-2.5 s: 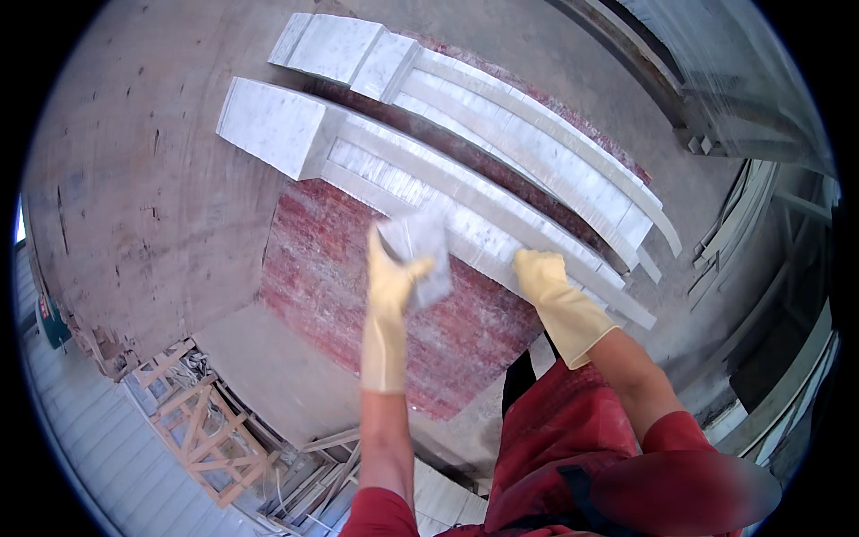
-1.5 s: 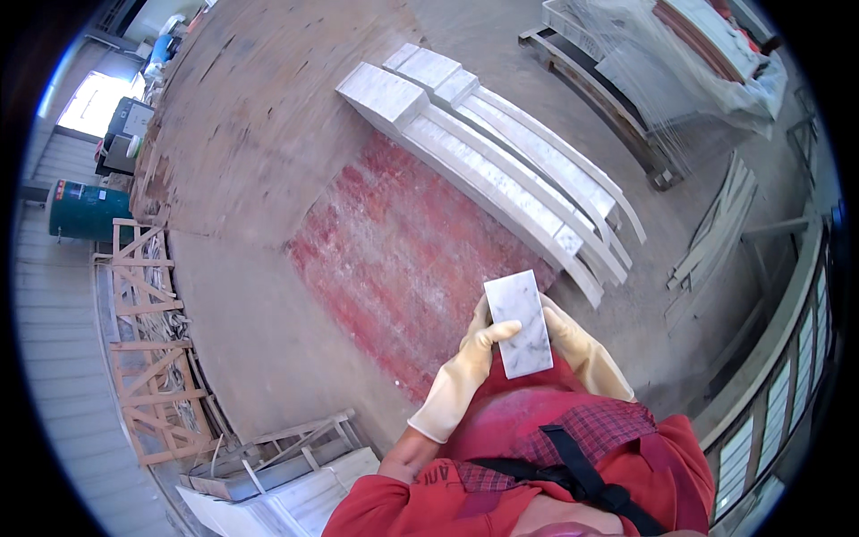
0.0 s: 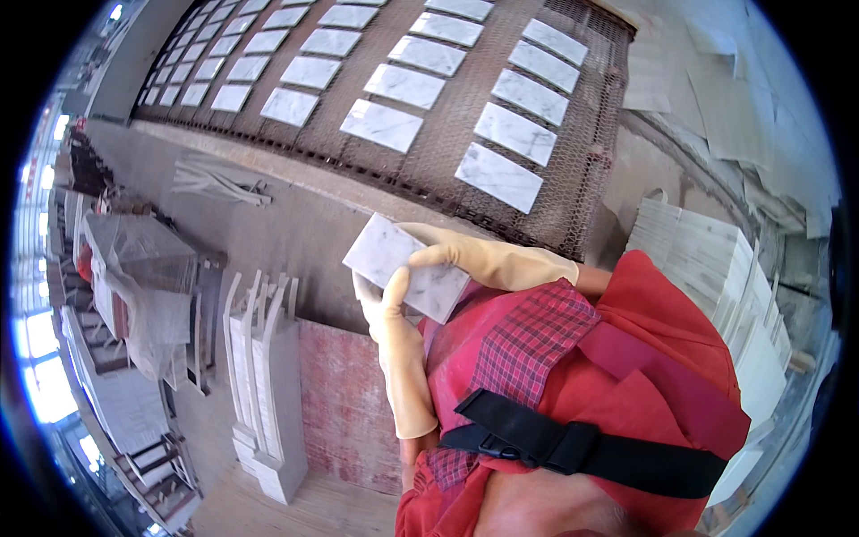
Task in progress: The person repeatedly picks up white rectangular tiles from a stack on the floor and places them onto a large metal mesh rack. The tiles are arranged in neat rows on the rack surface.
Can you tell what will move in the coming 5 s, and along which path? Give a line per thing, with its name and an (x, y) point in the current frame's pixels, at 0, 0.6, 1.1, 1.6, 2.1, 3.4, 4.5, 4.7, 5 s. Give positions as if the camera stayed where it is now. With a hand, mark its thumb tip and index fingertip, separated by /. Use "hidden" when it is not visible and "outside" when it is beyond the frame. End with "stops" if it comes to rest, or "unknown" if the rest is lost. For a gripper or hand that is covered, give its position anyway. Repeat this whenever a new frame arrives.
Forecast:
stack of white marble tiles: (405, 266) (560, 205) (583, 198) stops
left hand: (402, 272)/(364, 250) (435, 223)/(436, 206) (320, 207)/(306, 212) (330, 175)/(308, 190) (341, 174)/(317, 189) (354, 173)/(326, 188) unknown
right hand: (410, 264)/(382, 237) (571, 206)/(562, 175) (592, 194)/(602, 180) (591, 191)/(599, 176) (606, 192)/(602, 183) (608, 190)/(608, 182) (567, 193)/(602, 163) (564, 197)/(598, 159) (567, 200)/(594, 158)

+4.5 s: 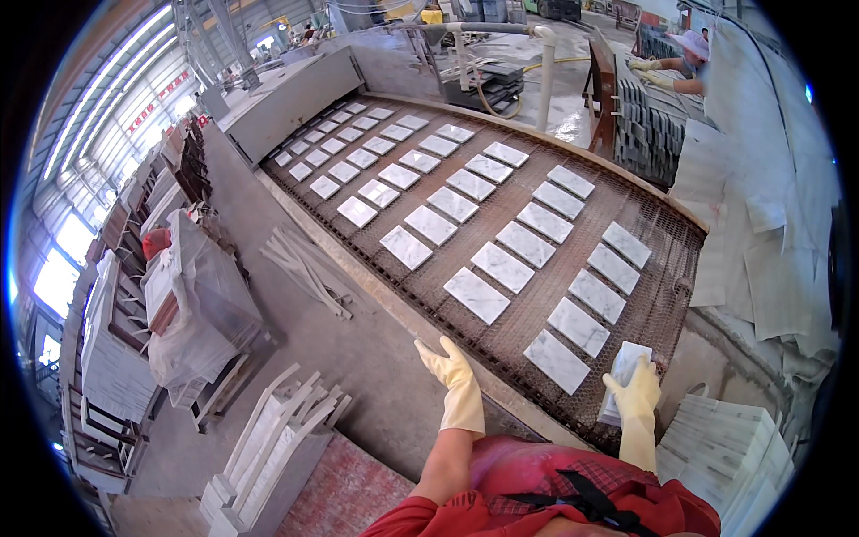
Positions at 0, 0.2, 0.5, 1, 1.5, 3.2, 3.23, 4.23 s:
white marble tile: hidden hidden hidden (661, 328) (637, 222) stops
right hand: (611, 379)/(645, 354) (608, 383)/(642, 351) (609, 385)/(638, 350) (641, 354)/(665, 313) (637, 238)/(629, 204) (599, 397)/(636, 362) (599, 396)/(636, 362) (677, 336)/(699, 291)

